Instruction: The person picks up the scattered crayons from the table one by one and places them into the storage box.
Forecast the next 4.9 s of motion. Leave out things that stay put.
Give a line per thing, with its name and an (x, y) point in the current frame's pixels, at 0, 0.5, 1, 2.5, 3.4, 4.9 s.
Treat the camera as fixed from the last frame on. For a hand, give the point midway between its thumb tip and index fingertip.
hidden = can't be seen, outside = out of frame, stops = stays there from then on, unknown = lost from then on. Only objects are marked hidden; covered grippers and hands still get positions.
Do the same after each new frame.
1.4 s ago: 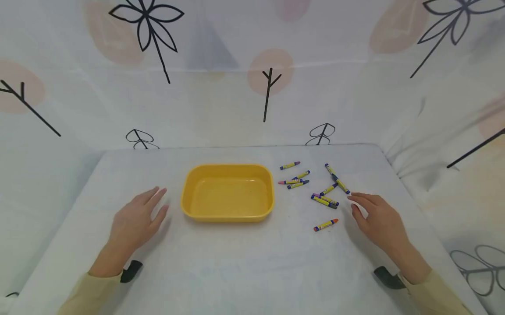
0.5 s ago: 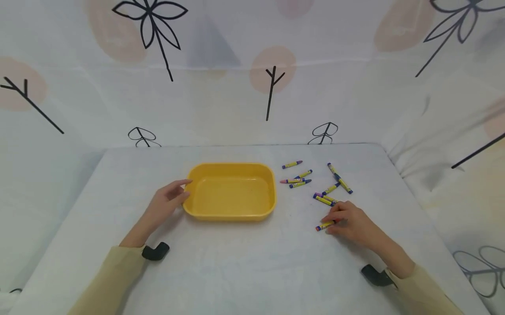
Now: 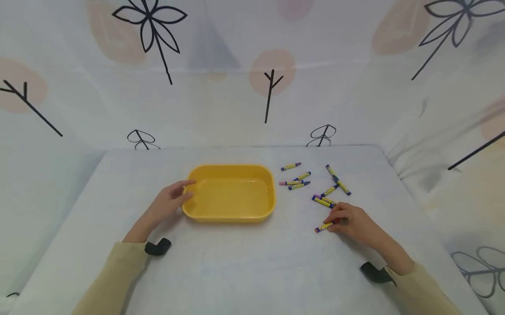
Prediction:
orange crayon: (325, 227) (322, 220) (299, 193) (218, 177) (220, 186) (220, 186)
right hand: (335, 229) (334, 223) (310, 197) (228, 178) (269, 162) (309, 181)

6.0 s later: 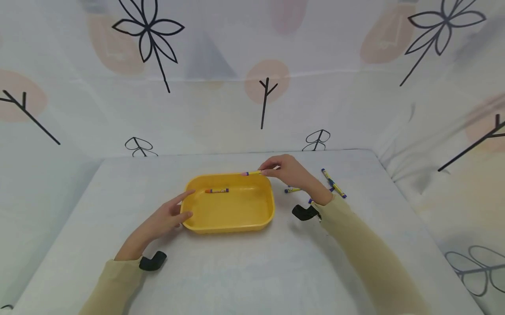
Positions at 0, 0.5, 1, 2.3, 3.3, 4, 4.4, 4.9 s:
pink crayon: (254, 172) (220, 177) (217, 185) (228, 206) stops
purple crayon: (288, 171) (288, 171) (288, 171) hidden (288, 172) (287, 168) (279, 170) (261, 175)
right hand: (268, 172) (235, 177) (231, 184) (255, 172) (295, 173) (295, 171) (286, 170) (268, 174)

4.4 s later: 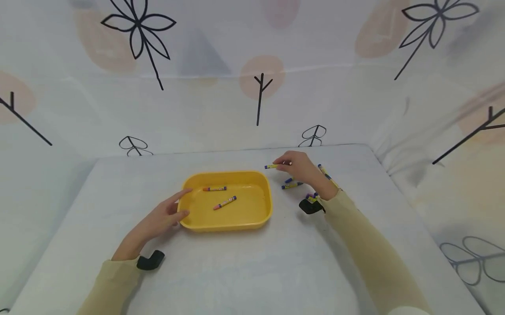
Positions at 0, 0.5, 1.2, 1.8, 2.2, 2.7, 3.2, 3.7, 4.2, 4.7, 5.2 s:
purple crayon: (275, 166) (256, 172) (217, 179) (231, 222) stops
teal-blue crayon: (335, 185) (335, 185) (335, 185) (335, 185) (335, 185) (335, 185) (335, 185) (333, 184) (333, 179) (324, 173) (286, 166)
right hand: (282, 166) (264, 171) (230, 177) (229, 181) (236, 175) (288, 164) (345, 178) (343, 189) (344, 184) (336, 175) (299, 171)

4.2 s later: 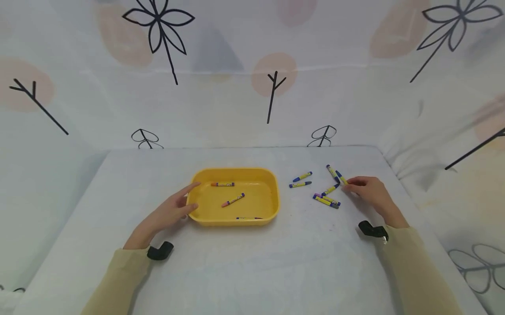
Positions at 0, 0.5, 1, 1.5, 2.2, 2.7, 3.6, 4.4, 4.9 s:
teal-blue crayon: (342, 179) (334, 174) (297, 165) (261, 161) (229, 173) (228, 182) (235, 194) stops
right hand: (353, 185) (345, 176) (309, 170) (274, 164) (241, 175) (241, 181) (279, 162) (341, 169) (340, 174)

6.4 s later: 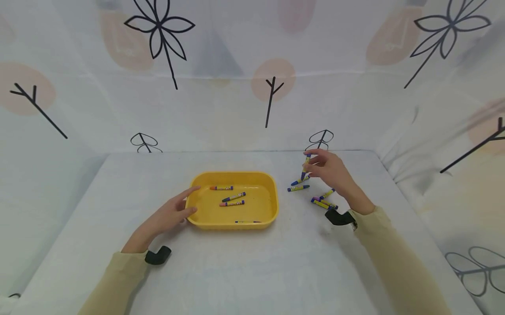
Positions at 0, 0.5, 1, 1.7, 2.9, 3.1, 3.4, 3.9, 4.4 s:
indigo crayon: (305, 168) (274, 168) (247, 169) (231, 176) (260, 211) stops
right hand: (312, 161) (287, 169) (258, 169) (241, 175) (259, 165) (279, 162) (309, 165) (333, 188) (333, 195)

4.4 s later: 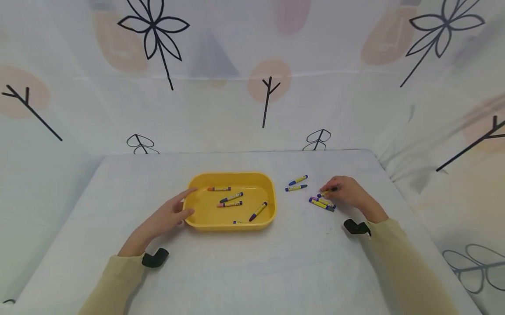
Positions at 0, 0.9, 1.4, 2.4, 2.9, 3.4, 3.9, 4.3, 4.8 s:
dark blue crayon: (327, 192) (325, 183) (302, 178) (230, 173) (228, 182) (244, 200) stops
right hand: (331, 195) (330, 178) (312, 179) (242, 172) (239, 181) (237, 180) (248, 171) (292, 163) (310, 178)

